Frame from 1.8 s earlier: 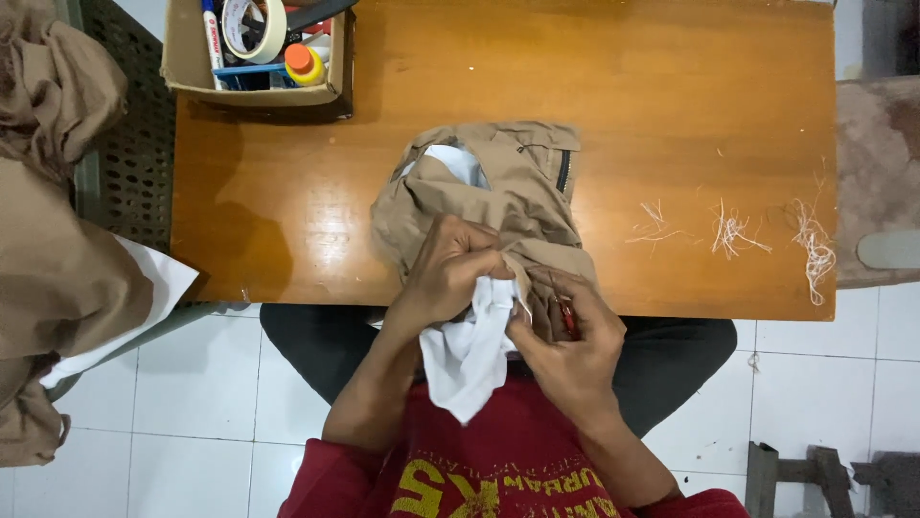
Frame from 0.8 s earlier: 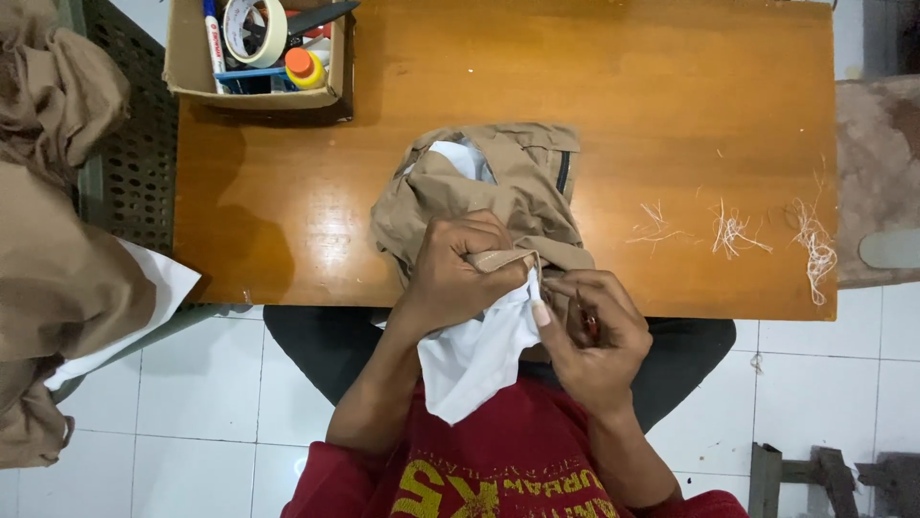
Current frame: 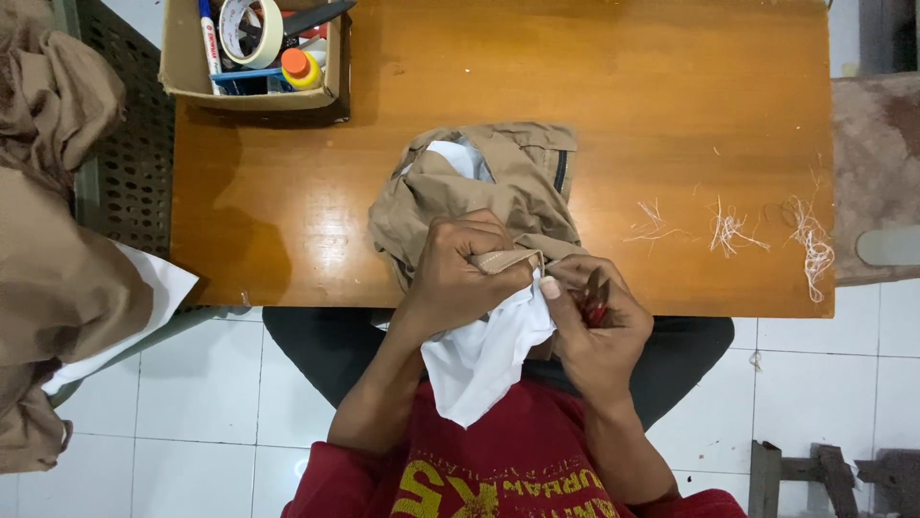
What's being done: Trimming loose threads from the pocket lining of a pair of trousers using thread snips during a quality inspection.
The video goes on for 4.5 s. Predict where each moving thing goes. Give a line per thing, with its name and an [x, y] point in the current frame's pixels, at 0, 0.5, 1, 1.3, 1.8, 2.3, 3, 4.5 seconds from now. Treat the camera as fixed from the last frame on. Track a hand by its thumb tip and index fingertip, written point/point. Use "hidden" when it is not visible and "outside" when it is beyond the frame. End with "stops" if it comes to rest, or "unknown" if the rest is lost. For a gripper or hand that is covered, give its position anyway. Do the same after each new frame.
red thread snips: [594, 301] [636, 290] [584, 307] [581, 328] [595, 326] [611, 301] [628, 287] [606, 301]
left hand: [534, 257]/[493, 289] [526, 251]/[482, 286] [537, 307]/[501, 284] [528, 279]/[507, 269] [562, 306]/[545, 244] [529, 278]/[546, 249] [548, 293]/[553, 252] [549, 250]/[538, 239]
right hand: [545, 273]/[551, 291] [607, 260]/[595, 266] [548, 293]/[548, 277] [558, 295]/[557, 282] [568, 290]/[560, 284] [568, 281]/[557, 284] [572, 274]/[569, 272] [555, 271]/[570, 262]

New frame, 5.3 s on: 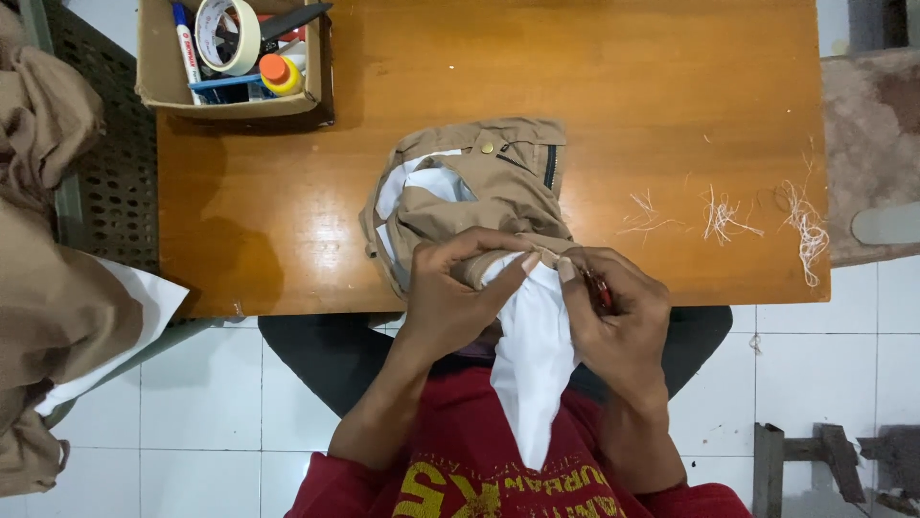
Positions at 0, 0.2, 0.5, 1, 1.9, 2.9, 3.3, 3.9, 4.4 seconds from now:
red thread snips: [601, 291] [602, 276] [605, 269] [582, 300] [600, 284] [596, 298] [596, 286] [621, 272] [629, 291]
left hand: [530, 256]/[533, 242] [529, 270]/[523, 248] [519, 269]/[522, 241] [515, 270]/[443, 233] [519, 264]/[517, 267] [519, 271]/[497, 298] [519, 282]/[492, 301] [541, 279]/[538, 268] [550, 266]/[546, 256]
right hand: [566, 263]/[558, 261] [568, 259]/[555, 261] [561, 258]/[553, 259] [563, 258]/[556, 262] [575, 261]/[563, 273] [547, 290]/[542, 284] [546, 277]/[541, 286] [574, 274]/[565, 284] [637, 295]/[634, 264]

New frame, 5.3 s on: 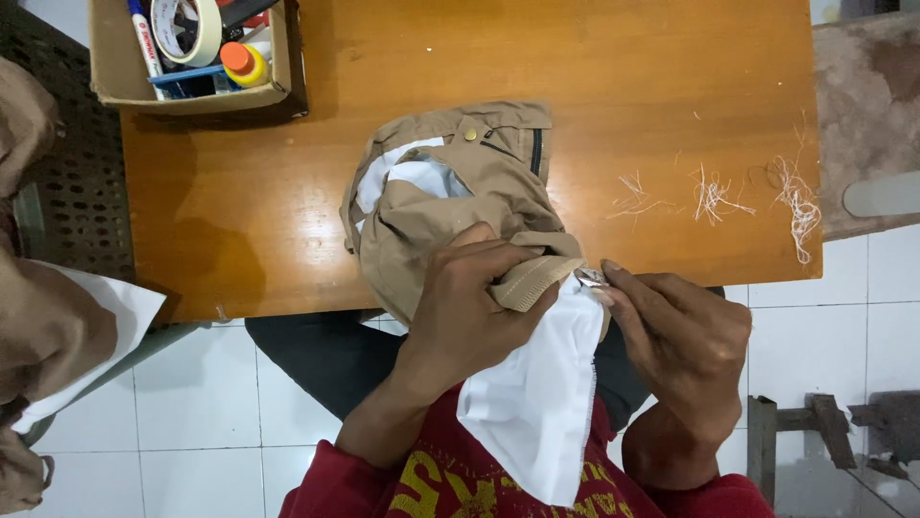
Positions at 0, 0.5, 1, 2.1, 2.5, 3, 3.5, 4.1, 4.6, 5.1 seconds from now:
khaki trousers with white pocket lining: [471, 224] [469, 223] [470, 221] [471, 225] [457, 231] [454, 231] [464, 243] [472, 249] [477, 253] [471, 264]
red thread snips: [594, 281] [590, 279] hidden [625, 288] [567, 274] [568, 261] [643, 254] [673, 264] [667, 266] [614, 225]
left hand: [561, 279]/[556, 263] [559, 281]/[555, 259] [551, 275]/[547, 267] [521, 254]/[513, 247] [518, 217]/[516, 216] [457, 180]/[487, 188] [384, 226]/[393, 229] [383, 192]/[396, 201] [440, 167]/[414, 233] [487, 180]/[438, 245]
right hand: [602, 286]/[610, 270] [595, 279]/[604, 274] [638, 282]/[623, 260] [565, 271]/[572, 268] [509, 277]/[516, 260] [541, 242]/[534, 262] [606, 239]/[597, 257] [628, 261]/[625, 269] [615, 268]/[614, 281] [550, 235]/[559, 200]

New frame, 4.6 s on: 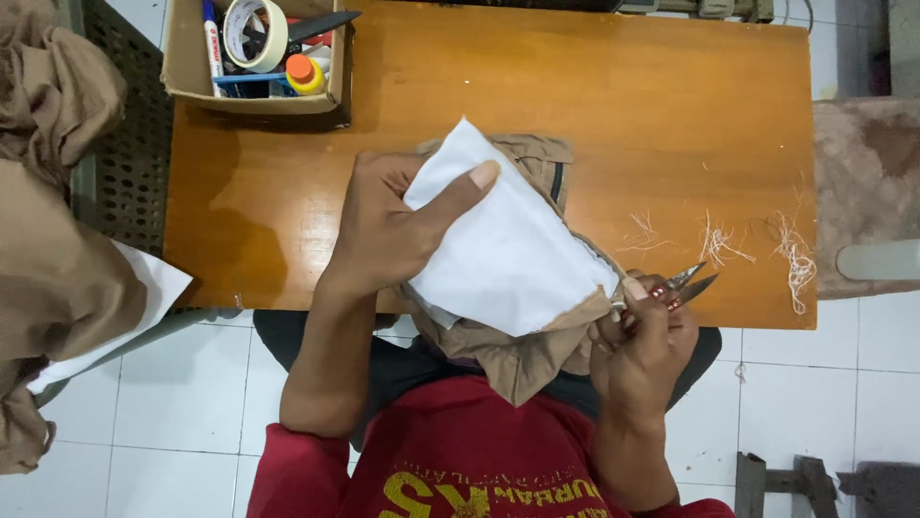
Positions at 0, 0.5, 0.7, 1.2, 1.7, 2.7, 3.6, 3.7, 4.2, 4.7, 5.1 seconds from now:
red thread snips: [678, 291] [636, 244] [628, 224] [639, 182] [673, 174] [719, 233] [763, 209] [747, 229] [634, 254] [634, 251] [636, 247]
left hand: [490, 173]/[458, 230] [536, 185]/[484, 238] [554, 205]/[469, 234] [564, 226]/[544, 229] [563, 211]/[563, 213] [562, 213]/[551, 203] [498, 133]/[484, 142] [505, 139]/[491, 151] [497, 149]/[490, 156] [474, 125]/[463, 137] [574, 264]/[564, 191]
right hand: [629, 289]/[627, 302] [576, 248]/[587, 217] [572, 218]/[571, 196] [556, 178]/[557, 179] [600, 172]/[594, 181] [659, 194]/[653, 215] [731, 180]/[714, 188] [694, 198]/[715, 163] [577, 242]/[581, 245] [595, 215]/[600, 229] [594, 221]/[595, 231]

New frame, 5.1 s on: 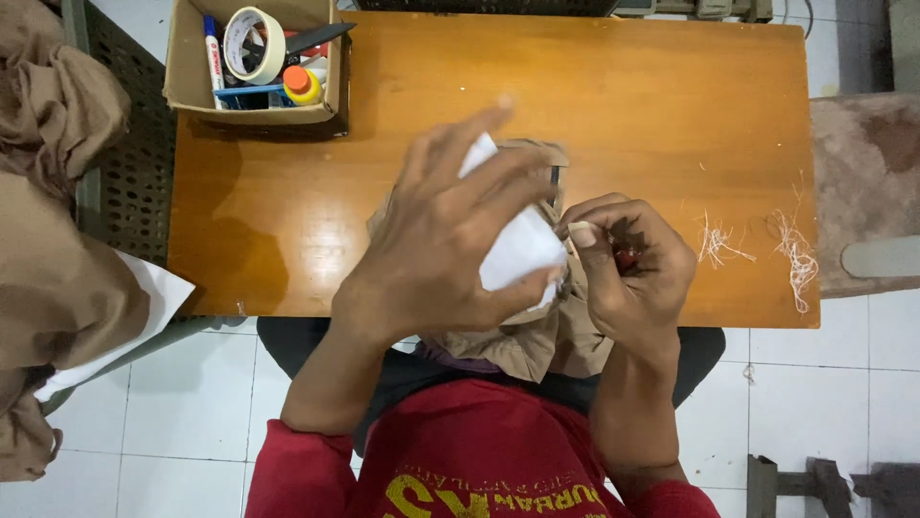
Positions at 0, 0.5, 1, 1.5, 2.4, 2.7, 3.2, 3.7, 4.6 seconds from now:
red thread snips: [624, 249] [629, 251] [595, 282] [583, 280] [584, 280] [584, 282] [611, 279] [593, 281] [582, 301]
left hand: [560, 267]/[549, 196] [555, 265]/[546, 261] [566, 272]/[566, 261] [570, 281]/[574, 274] [574, 289]/[578, 278] [576, 290]/[580, 277] [496, 298]/[506, 286] [488, 289]/[487, 278] [502, 311]/[498, 229]
right hand: [581, 224]/[583, 234] [586, 228]/[588, 242] [593, 290]/[588, 259] [593, 281]/[586, 266] [596, 287]/[591, 277] [595, 285]/[588, 269] [566, 278]/[573, 262] [549, 269]/[547, 267] [525, 286]/[524, 284]

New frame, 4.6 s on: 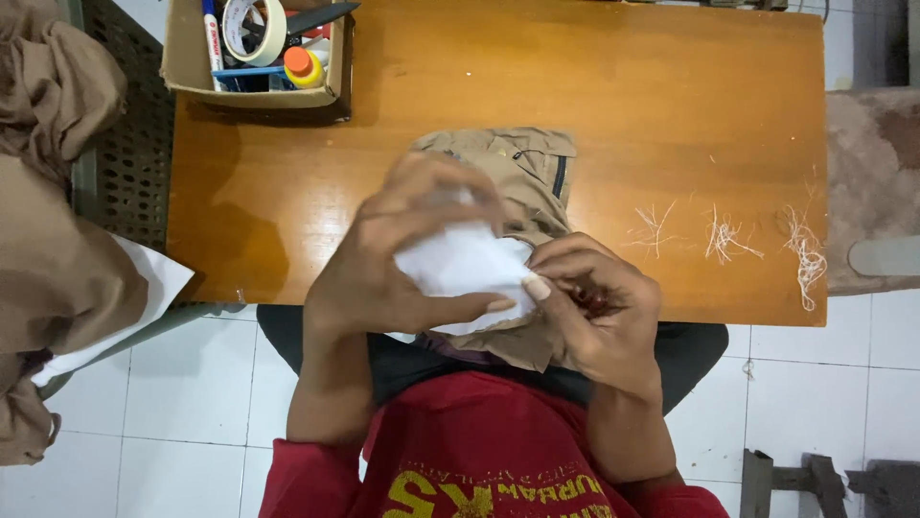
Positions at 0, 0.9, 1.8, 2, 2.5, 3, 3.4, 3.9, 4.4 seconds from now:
khaki trousers with white pocket lining: [489, 245] [491, 251] [462, 141] [450, 162] [470, 174] [468, 179] stops
red thread snips: [589, 298] [641, 292] [591, 25] [568, 126] [573, 300] [582, 330] [555, 280] [546, 316] [598, 318]
left hand: [508, 306]/[506, 222] [509, 229]/[527, 227] [539, 280]/[525, 286] [499, 282]/[516, 280] [495, 303]/[498, 302] [488, 266]/[483, 260] [489, 280]/[483, 261] [453, 290]/[461, 262] [476, 293]/[490, 260]
right hand: [531, 281]/[530, 278] [596, 293]/[613, 258] [546, 21]/[541, 20] [495, 155]/[509, 120] [523, 297]/[533, 294] [530, 324]/[543, 322] [510, 276]/[518, 273] [526, 279]/[527, 279] [556, 297]/[560, 296]

